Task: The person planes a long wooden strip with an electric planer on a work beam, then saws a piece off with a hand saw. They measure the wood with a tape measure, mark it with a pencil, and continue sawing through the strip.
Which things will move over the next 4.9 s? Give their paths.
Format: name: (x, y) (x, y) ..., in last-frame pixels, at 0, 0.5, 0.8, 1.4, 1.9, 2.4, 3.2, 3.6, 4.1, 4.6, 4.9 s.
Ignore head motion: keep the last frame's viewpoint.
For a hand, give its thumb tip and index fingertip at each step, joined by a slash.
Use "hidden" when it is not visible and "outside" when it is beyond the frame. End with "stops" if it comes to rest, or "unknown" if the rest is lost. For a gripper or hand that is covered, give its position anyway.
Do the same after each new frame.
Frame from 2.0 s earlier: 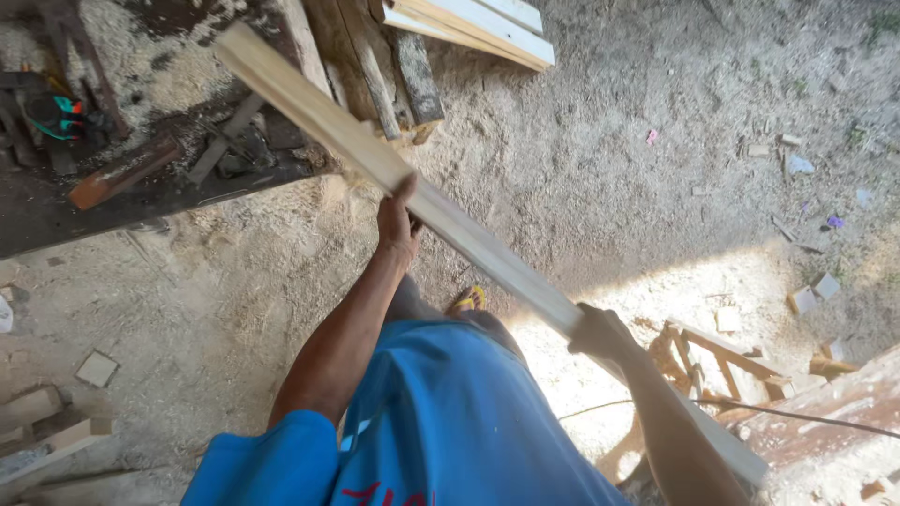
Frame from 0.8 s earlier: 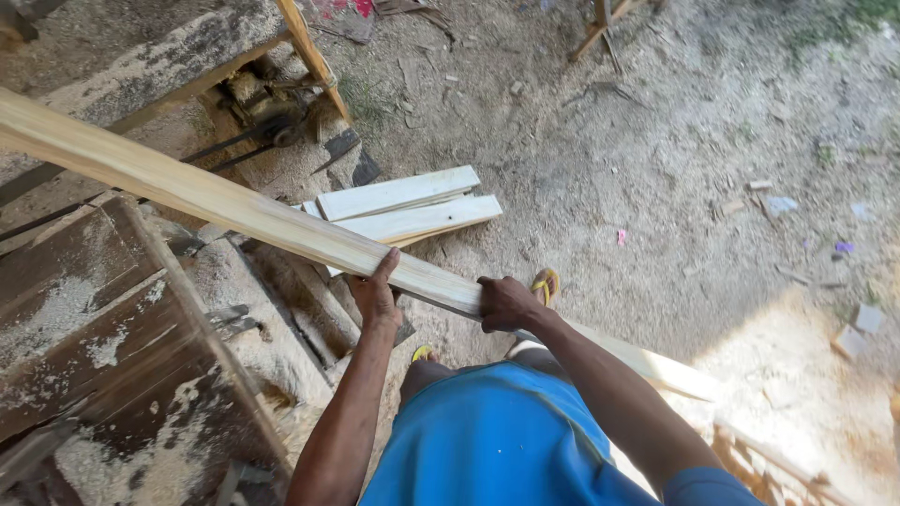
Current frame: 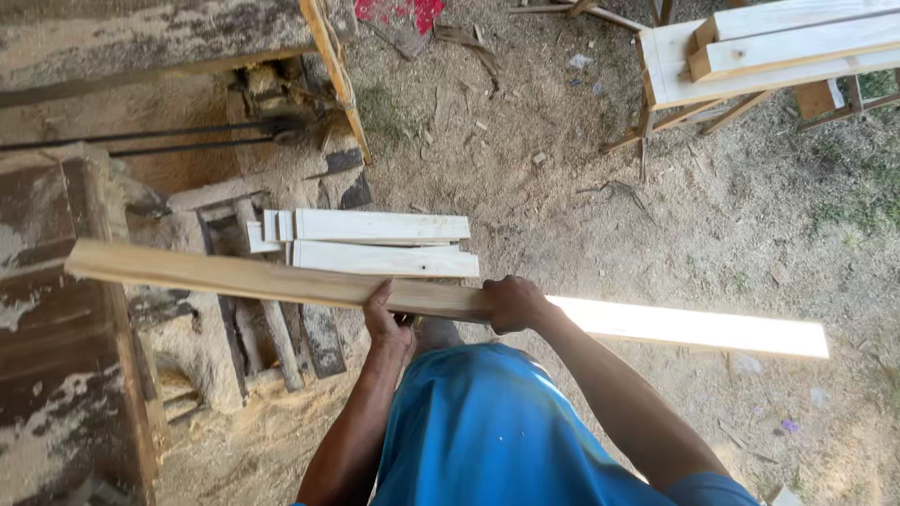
long tan planed wooden strip: (447, 301) (418, 264) (380, 241) (273, 240) (145, 228) (146, 257) (146, 257) (146, 257) hidden hidden hidden
left hand: (388, 280)/(391, 275) (341, 233)/(342, 229) (366, 220)/(392, 231) (242, 220)/(278, 226) (172, 322)/(208, 318) (196, 335)/(213, 332) (522, 121)/(521, 122) (629, 171)/(625, 168) (714, 149)/(708, 147) (739, 103)/(718, 81) (718, 67)/(672, 54)
right hand: (501, 322)/(493, 300) (459, 263)/(452, 241) (404, 244)/(419, 216) (349, 243)/(328, 209) (135, 272)/(107, 227) (137, 358)/(160, 346) (519, 106)/(525, 108) (636, 160)/(638, 158) (728, 163)/(723, 146) (783, 123)/(777, 118) (799, 74)/(798, 73)

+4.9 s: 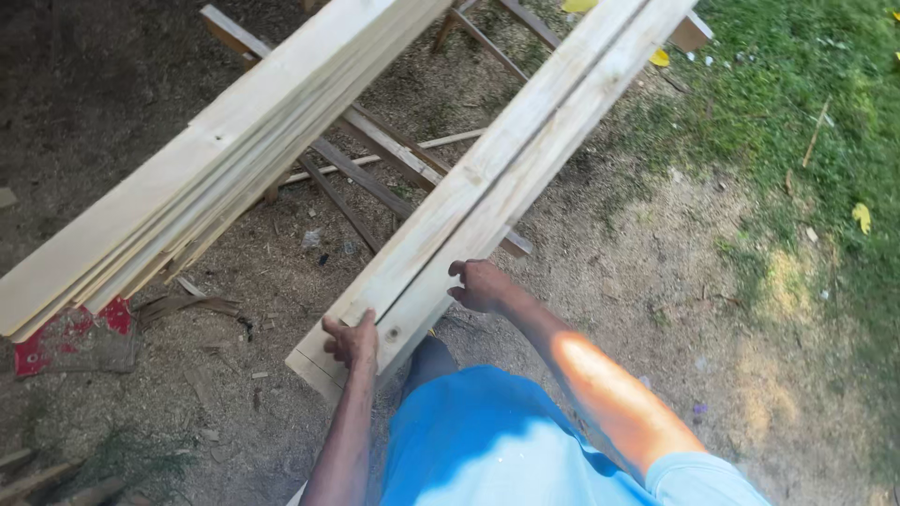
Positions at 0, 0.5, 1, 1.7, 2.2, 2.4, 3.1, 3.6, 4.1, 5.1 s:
long pale knotted wooden strip: hidden outside outside outside outside outside outside outside outside (339, 415)
left hand: (381, 310)/(331, 317) (404, 304)/(367, 292) (358, 234)/(335, 232) (318, 114)/(310, 115) (316, 45)/(303, 44) (316, 39)/(302, 36) outside outside (229, 28)/(199, 48) outside
right hand: (453, 291)/(454, 274) (413, 263)/(407, 239) (378, 246)/(373, 227) (312, 91)/(301, 85) (356, 23)/(326, 15) (371, 59)/(328, 34) outside outside outside (290, 306)/(255, 295)

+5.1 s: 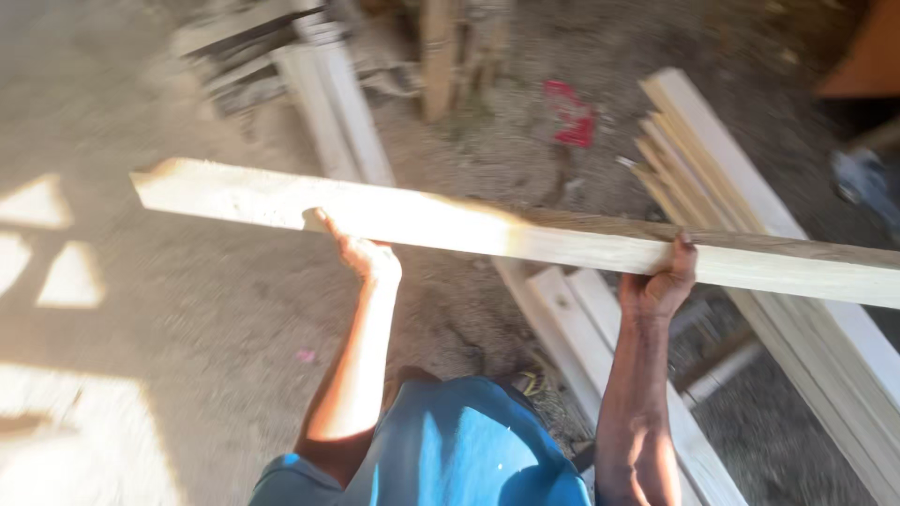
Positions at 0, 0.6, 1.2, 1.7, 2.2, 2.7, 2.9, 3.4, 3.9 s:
long pale knotted wooden strip: (591, 242) outside outside outside outside outside outside outside outside
left hand: (321, 222)/(317, 206) (9, 375)/(17, 430) outside outside outside outside outside outside outside
right hand: (682, 239)/(684, 220) (247, 237)/(251, 231) outside outside outside outside outside outside outside

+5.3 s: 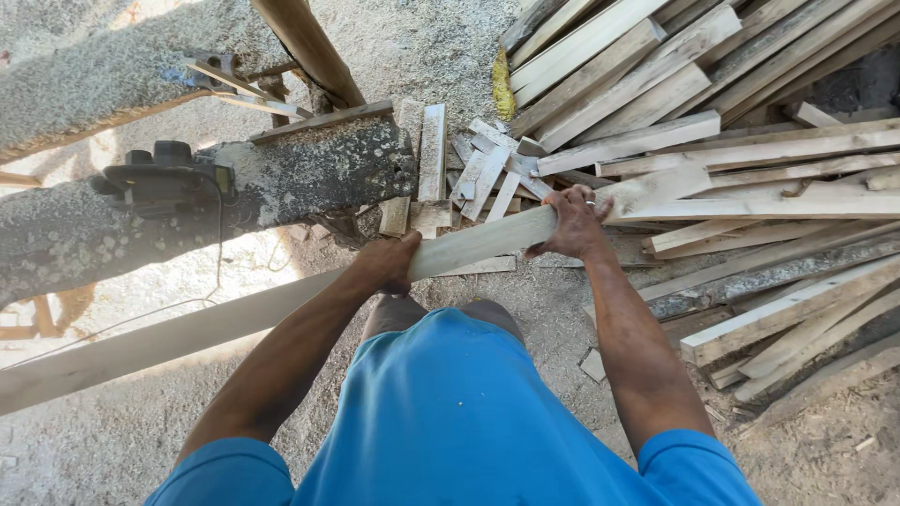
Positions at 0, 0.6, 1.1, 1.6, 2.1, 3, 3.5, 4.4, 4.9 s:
long pale knotted wooden strip: (345, 285) (221, 186) (201, 132) (177, 138) (183, 137) (97, 124) (97, 124) (225, 159) (246, 156)
hand saw with wooden handle: (183, 73) (183, 73) (183, 73) (183, 73) (158, 79) (131, 115) (108, 110) (409, 243) (419, 214)
dark electric planer: (166, 183) (166, 183) (166, 183) (166, 183) (166, 183) (134, 184) (142, 207) (102, 224) (102, 224)
left hand: (400, 291)/(410, 248) (305, 216)/(327, 175) (199, 146)/(233, 119) (241, 112)/(231, 87) (225, 109)/(214, 85) (197, 180)/(177, 174) (124, 205)/(79, 203) (385, 225)/(379, 182) (403, 204)/(421, 177)
right hand: (521, 263)/(541, 199) (415, 230)/(457, 176) (308, 178)/(348, 136) (313, 185)/(333, 145) (296, 178)/(318, 143) (204, 149)/(199, 140) (177, 138)/(188, 153) (429, 328)/(427, 337) (409, 273)/(406, 283)

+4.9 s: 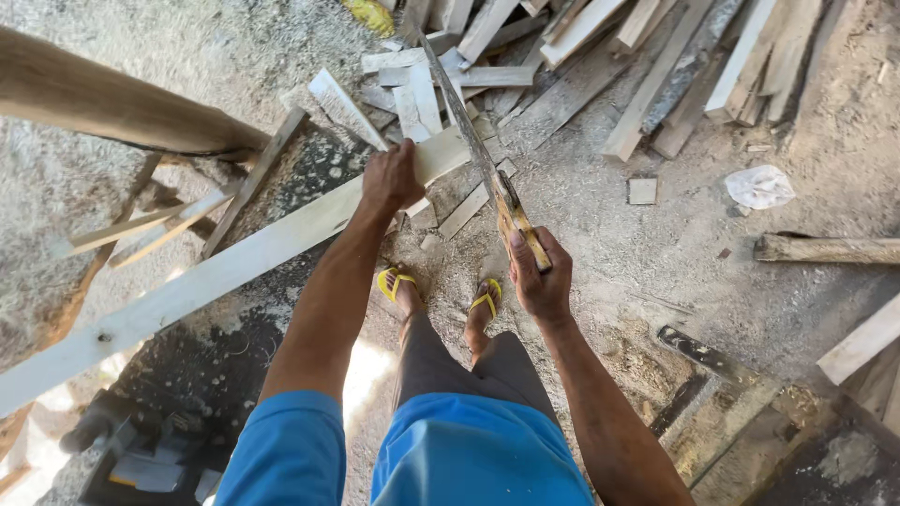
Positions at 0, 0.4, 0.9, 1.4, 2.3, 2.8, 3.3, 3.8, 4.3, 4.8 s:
long pale knotted wooden strip: (225, 267) (220, 275) (243, 267) (239, 253) (261, 250) (263, 248) (255, 254) stops
hand saw with wooden handle: (485, 166) (479, 178) (495, 172) (469, 162) (473, 165) (450, 134) (460, 156) (463, 166) (465, 170) (469, 178)
left hand: (414, 177)/(407, 134) (417, 197)/(411, 159) (418, 209)/(412, 168) (446, 136)/(412, 151) (448, 147)/(421, 183) (446, 148)/(418, 185) (436, 144)/(418, 182) stops
right hand: (515, 237)/(513, 250) (511, 245)/(520, 216) (528, 239)/(531, 213) (504, 231)/(507, 206) (508, 231)/(508, 202) (482, 197)/(481, 169) (492, 224)/(493, 188) (498, 232)/(499, 197) (503, 239)/(504, 205) (506, 243)/(507, 210)

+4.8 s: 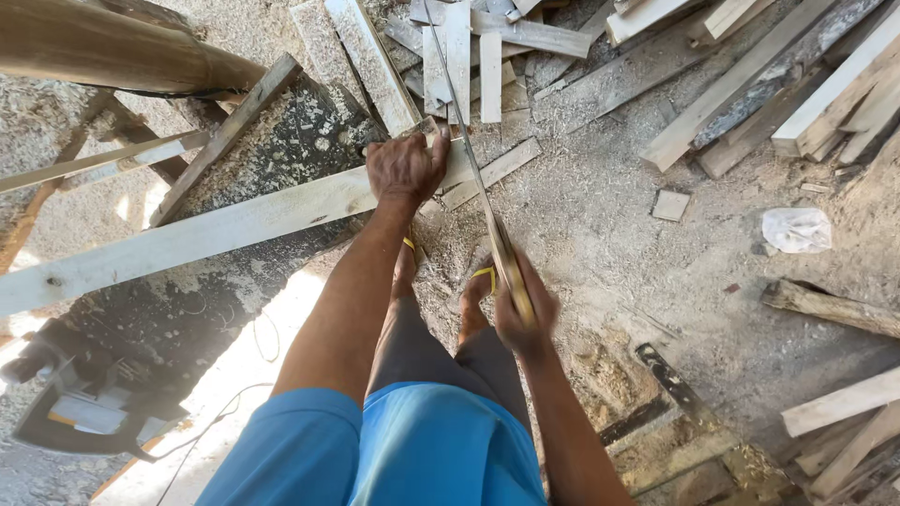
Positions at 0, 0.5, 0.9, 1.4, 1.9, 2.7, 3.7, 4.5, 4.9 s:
hand saw with wooden handle: (481, 190) (483, 195) (503, 269) (505, 283) (500, 269) (448, 95) (455, 116) (502, 287) (470, 180)
right hand: (505, 269)/(516, 235) (505, 273)/(520, 241) (529, 350)/(541, 315) (530, 373)/(541, 340) (517, 349)/(531, 313) (465, 183)/(476, 138) (468, 202)/(478, 161) (523, 386)/(540, 341) (479, 253)/(495, 220)

